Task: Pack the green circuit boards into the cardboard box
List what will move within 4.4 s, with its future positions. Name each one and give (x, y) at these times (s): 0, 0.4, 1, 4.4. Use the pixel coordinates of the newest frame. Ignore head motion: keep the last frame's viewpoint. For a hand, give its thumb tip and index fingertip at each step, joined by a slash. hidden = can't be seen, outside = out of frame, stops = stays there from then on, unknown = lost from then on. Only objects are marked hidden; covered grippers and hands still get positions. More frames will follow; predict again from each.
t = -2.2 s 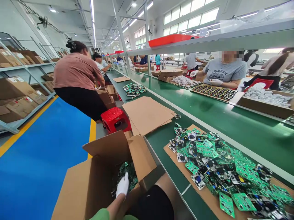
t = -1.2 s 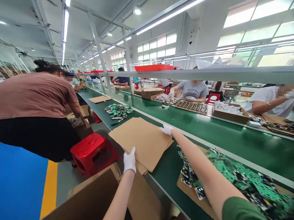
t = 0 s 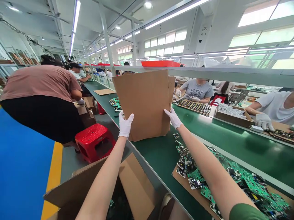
stack of flat cardboard sheets: (145, 105) (152, 110) (126, 96) hidden
left hand: (133, 113)/(127, 109) (140, 112)/(134, 109) (96, 132)/(73, 126) (126, 213)/(121, 206)

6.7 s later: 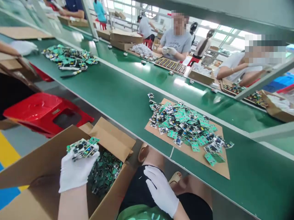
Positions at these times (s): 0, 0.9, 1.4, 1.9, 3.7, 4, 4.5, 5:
large open cardboard box: (80, 174) (80, 174) (85, 173) (87, 176) (96, 173) stops
small handful of green circuit boards: (84, 149) (147, 108) (147, 108) (147, 108) (147, 108) (147, 108) hidden hidden
left hand: (77, 147)/(80, 148) (125, 108)/(117, 96) (113, 194)/(107, 199) (113, 197)/(106, 201) unknown
right hand: (150, 181)/(144, 172) (162, 176)/(159, 167) (154, 163)/(151, 156) (156, 174)/(153, 165) outside/(134, 214) outside/(119, 216) (93, 175)/(92, 169) (90, 172)/(87, 169)

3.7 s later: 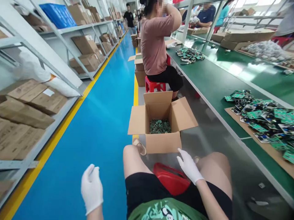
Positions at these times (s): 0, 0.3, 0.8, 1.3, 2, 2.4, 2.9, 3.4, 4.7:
right hand: (178, 156)/(177, 149) (170, 148)/(169, 142) (161, 120)/(161, 118) (154, 123)/(153, 120) (155, 125)/(157, 123) (161, 120)/(163, 119) (159, 124)/(161, 122) (159, 124)/(161, 124) (158, 126)/(160, 126)

